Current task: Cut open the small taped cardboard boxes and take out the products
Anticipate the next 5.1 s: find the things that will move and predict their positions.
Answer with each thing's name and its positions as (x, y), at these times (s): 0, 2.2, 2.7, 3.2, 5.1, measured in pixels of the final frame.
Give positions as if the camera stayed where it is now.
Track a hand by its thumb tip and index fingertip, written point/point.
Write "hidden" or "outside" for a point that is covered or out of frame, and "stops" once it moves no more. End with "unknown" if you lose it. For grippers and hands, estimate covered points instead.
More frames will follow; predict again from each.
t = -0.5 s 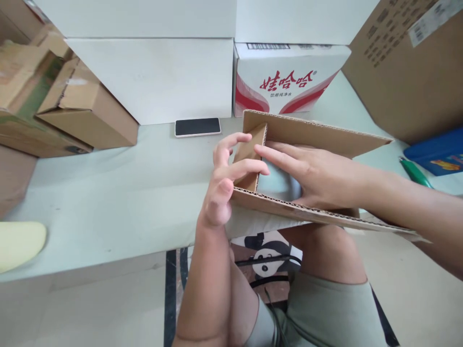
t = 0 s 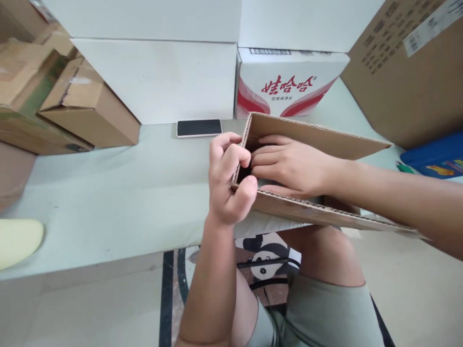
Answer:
brown carton with green print: (307, 173) (293, 165) (297, 163) (297, 163) (342, 159)
white and mint product box: (279, 183) hidden hidden outside hidden
left hand: (256, 178)/(246, 172) (231, 167)/(232, 171) (329, 248)/(314, 225) unknown

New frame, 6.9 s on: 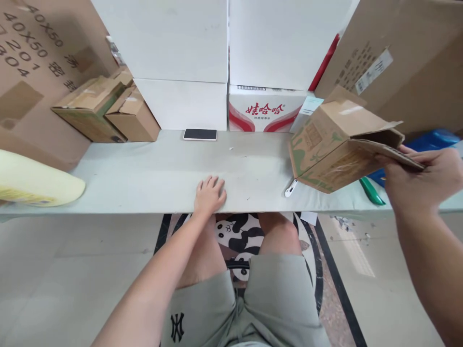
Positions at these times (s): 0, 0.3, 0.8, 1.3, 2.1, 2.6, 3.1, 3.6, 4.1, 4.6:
brown carton with green print: (336, 143) (323, 132) (318, 114) (297, 116) (297, 116) (297, 116) (297, 116) (297, 116) hidden hidden
small plain brown taped box: (134, 116) (134, 116) (134, 116) (134, 116) (133, 129) (138, 132) (205, 172) (249, 178) (249, 176) (247, 174)
white utility knife: (291, 188) (291, 188) (291, 188) (291, 188) (291, 188) (291, 188) (291, 188) (304, 179) (288, 153) (272, 164)
left hand: (222, 190)/(223, 181) (222, 191)/(222, 183) (221, 193)/(222, 184) (223, 194)/(224, 185) (109, 132)/(106, 126) (118, 135)/(117, 139) (206, 183)/(206, 187) (263, 200)/(264, 203) (266, 208)/(272, 191) (266, 206)/(270, 194)
right hand: (374, 147)/(402, 162) (349, 153)/(360, 148) (324, 135)/(333, 130) (266, 163)/(265, 155) (227, 192)/(225, 187) (227, 192)/(226, 188) (238, 189)/(235, 187) (301, 184)/(297, 179) (270, 145)/(264, 153) (256, 157)/(255, 156)

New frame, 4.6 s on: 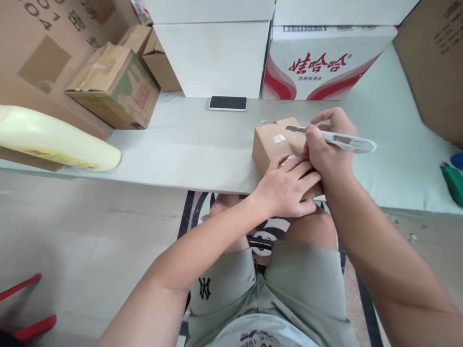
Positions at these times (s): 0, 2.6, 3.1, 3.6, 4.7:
small plain brown taped box: (282, 152) (280, 145) (277, 143) (281, 137) (286, 139)
white and teal lint remover box: hidden (272, 152) (279, 145) (286, 138) outside
white utility knife: (336, 140) (318, 154) stops
left hand: (310, 194)/(316, 179) (285, 134)/(276, 128) unknown
right hand: (307, 129)/(305, 128) (306, 170)/(296, 162) (302, 169)/(293, 160) (296, 170)/(292, 161) (322, 127)/(321, 117)

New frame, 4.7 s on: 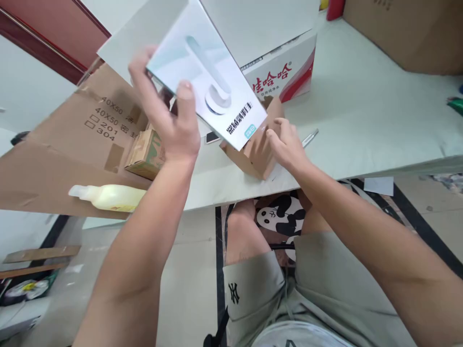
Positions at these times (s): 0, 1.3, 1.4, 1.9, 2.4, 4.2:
small plain brown taped box: (259, 145) (254, 139) (254, 139) (261, 137) (262, 139) (323, 48)
white and teal lint remover box: (208, 77) (241, 47) (252, 21) (343, 81) (314, 71) hidden
left hand: (179, 79)/(155, 48) (237, 53)/(244, 61) (240, 59)/(249, 65) (246, 155)/(244, 158) (251, 165)/(244, 165) (253, 178)/(250, 171)
right hand: (266, 130)/(271, 120) (248, 42)/(246, 54) (271, 30)/(266, 34) (354, 80)/(360, 83) (309, 104)/(316, 104) (308, 106)/(324, 85)

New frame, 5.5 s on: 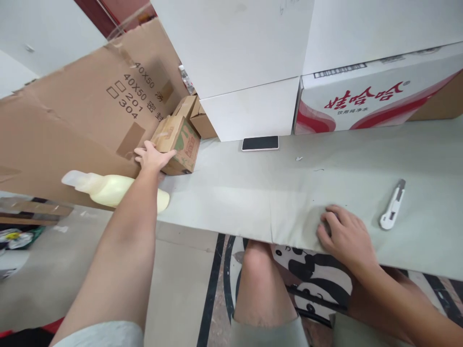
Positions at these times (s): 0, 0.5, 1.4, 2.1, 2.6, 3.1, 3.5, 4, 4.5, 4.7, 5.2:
taped carton with green print and red stamp: (176, 145) (215, 166) (437, 241) (414, 241) (416, 243) (415, 243) (415, 242) (415, 244) (416, 244) (417, 246) (439, 242)
white utility knife: (393, 204) (393, 204) outside outside outside outside outside outside outside outside outside
left hand: (179, 148)/(154, 146) (199, 186)/(187, 168) (354, 199)/(365, 179) (359, 208)/(359, 191) (353, 206)/(358, 191) (353, 207)/(359, 192) (353, 207)/(359, 192) (353, 207)/(358, 192) (354, 209)/(361, 193) (355, 208)/(359, 192) (348, 214)/(339, 178)
right hand: (321, 221)/(321, 221) (322, 218)/(320, 211) outside outside (458, 255)/(424, 242) outside outside outside outside outside outside

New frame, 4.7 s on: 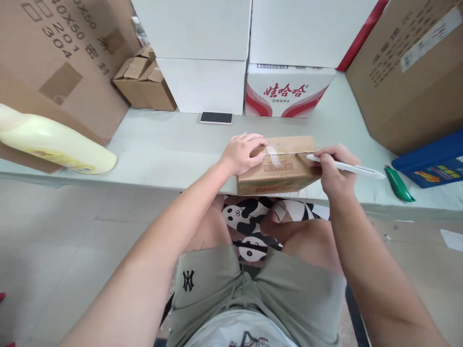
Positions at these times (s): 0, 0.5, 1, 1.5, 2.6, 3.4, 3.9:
taped carton with green print and red stamp: (279, 165) (280, 162) (277, 154) (282, 163) (278, 159) (290, 158) (257, 147)
white and brown meal product box: hidden hidden (304, 144) (304, 144) (304, 144) (303, 160) (317, 106)
white utility knife: (344, 166) (371, 171) (320, 158) hidden (346, 150) stops
left hand: (260, 154)/(265, 146) (256, 157)/(256, 138) (241, 129)/(227, 132) (252, 140)/(243, 154) (248, 149)/(237, 149) (264, 170)/(288, 153) (277, 130)/(283, 90)
right hand: (320, 157)/(314, 159) (369, 149)/(358, 157) (309, 169)/(309, 157) (328, 164)/(311, 159) (298, 179)/(286, 168) (320, 183)/(318, 151) (274, 165)/(295, 141)

